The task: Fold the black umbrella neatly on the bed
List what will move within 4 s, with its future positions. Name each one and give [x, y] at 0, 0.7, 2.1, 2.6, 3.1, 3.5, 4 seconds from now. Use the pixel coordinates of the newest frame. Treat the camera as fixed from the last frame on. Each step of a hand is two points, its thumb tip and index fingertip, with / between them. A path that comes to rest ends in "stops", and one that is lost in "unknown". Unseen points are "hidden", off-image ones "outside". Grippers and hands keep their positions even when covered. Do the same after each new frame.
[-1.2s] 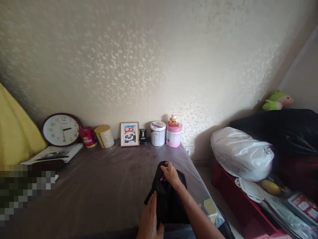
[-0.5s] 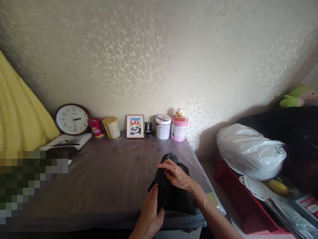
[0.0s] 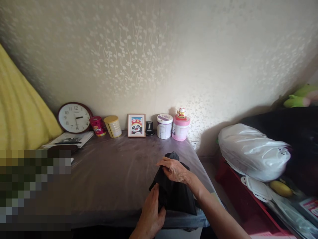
right hand: [166, 169]/[156, 166] [156, 166]/[152, 169] [176, 152]/[173, 154] [188, 168]/[187, 166] [178, 184]/[174, 177] [196, 183]/[193, 180] [189, 168]/[190, 175]

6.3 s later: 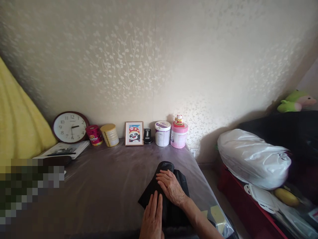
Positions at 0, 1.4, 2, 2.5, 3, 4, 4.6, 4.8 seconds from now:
left hand: [153, 231]/[161, 197] [153, 224]/[154, 192] [153, 223]/[154, 193] [153, 222]/[155, 193] [155, 230]/[156, 194] [155, 226]/[160, 206] [152, 226]/[157, 195] [148, 230]/[154, 197]
right hand: [160, 181]/[155, 180] [172, 205]/[169, 195] [189, 183]/[186, 183] [184, 176]/[183, 184] [170, 164]/[168, 166] [155, 172]/[153, 175] [153, 177]/[150, 180] [152, 185]/[148, 187]

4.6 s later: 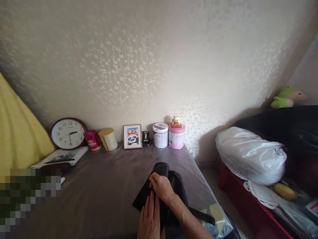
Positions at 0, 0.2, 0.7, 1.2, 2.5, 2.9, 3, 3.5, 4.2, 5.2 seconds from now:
black folding umbrella: [161, 197] [162, 196] [161, 195] [161, 194] [168, 195] [171, 195] [171, 196] [170, 198] stops
left hand: [153, 228]/[156, 197] [149, 232]/[155, 199] [150, 228]/[152, 196] [148, 229]/[153, 191] [161, 229]/[156, 205] [163, 229]/[155, 197] [163, 229]/[154, 197] [162, 230]/[153, 199] [161, 232]/[155, 200] [156, 235]/[160, 197]
right hand: [152, 179]/[149, 182] [151, 187]/[147, 189] [174, 180]/[170, 173] [180, 187]/[175, 185] unknown

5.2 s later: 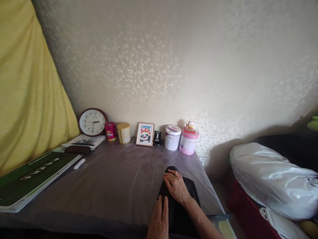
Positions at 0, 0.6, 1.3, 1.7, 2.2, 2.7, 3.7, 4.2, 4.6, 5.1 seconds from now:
left hand: [158, 235]/[166, 199] [159, 238]/[163, 199] [161, 237]/[163, 198] outside/[164, 200] outside/[163, 200] [159, 238]/[161, 206] [160, 231]/[160, 208] [162, 227]/[162, 208] [164, 228]/[165, 199] [160, 230]/[159, 202]
right hand: [166, 179]/[162, 180] [163, 185]/[159, 187] [197, 186]/[194, 189] [191, 183]/[191, 189] [175, 171]/[173, 172] [167, 172]/[169, 170] [163, 179]/[160, 182] [161, 181]/[158, 186] [162, 181]/[158, 186] [161, 191]/[156, 194]

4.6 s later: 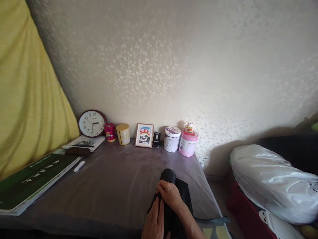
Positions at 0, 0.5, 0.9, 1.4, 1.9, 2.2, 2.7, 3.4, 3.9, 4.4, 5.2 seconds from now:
left hand: [162, 231]/[163, 202] [158, 233]/[157, 205] [160, 230]/[158, 202] [154, 238]/[157, 202] [155, 237]/[156, 201] [155, 238]/[156, 202] outside/[156, 202] [155, 237]/[156, 205] [156, 232]/[158, 200] [153, 237]/[157, 203] [155, 231]/[156, 201]
right hand: [160, 185]/[156, 189] [158, 195]/[154, 198] [163, 174]/[159, 178] [188, 179]/[186, 178] [187, 191]/[186, 191] [183, 190]/[183, 188] [179, 188]/[178, 186] [160, 182]/[160, 179] [157, 184]/[155, 190] [157, 190]/[153, 195] [188, 188]/[185, 188]

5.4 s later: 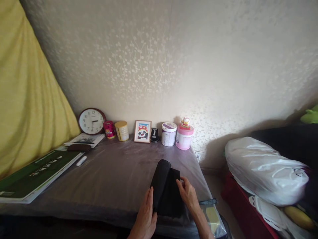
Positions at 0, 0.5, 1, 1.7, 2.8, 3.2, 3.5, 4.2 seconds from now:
right hand: [178, 181]/[178, 179] [166, 175]/[167, 171] [154, 175]/[156, 170] [151, 177]/[149, 182] [160, 163]/[158, 161] [180, 174]/[178, 173] [177, 176]/[177, 174] [162, 170]/[164, 166]

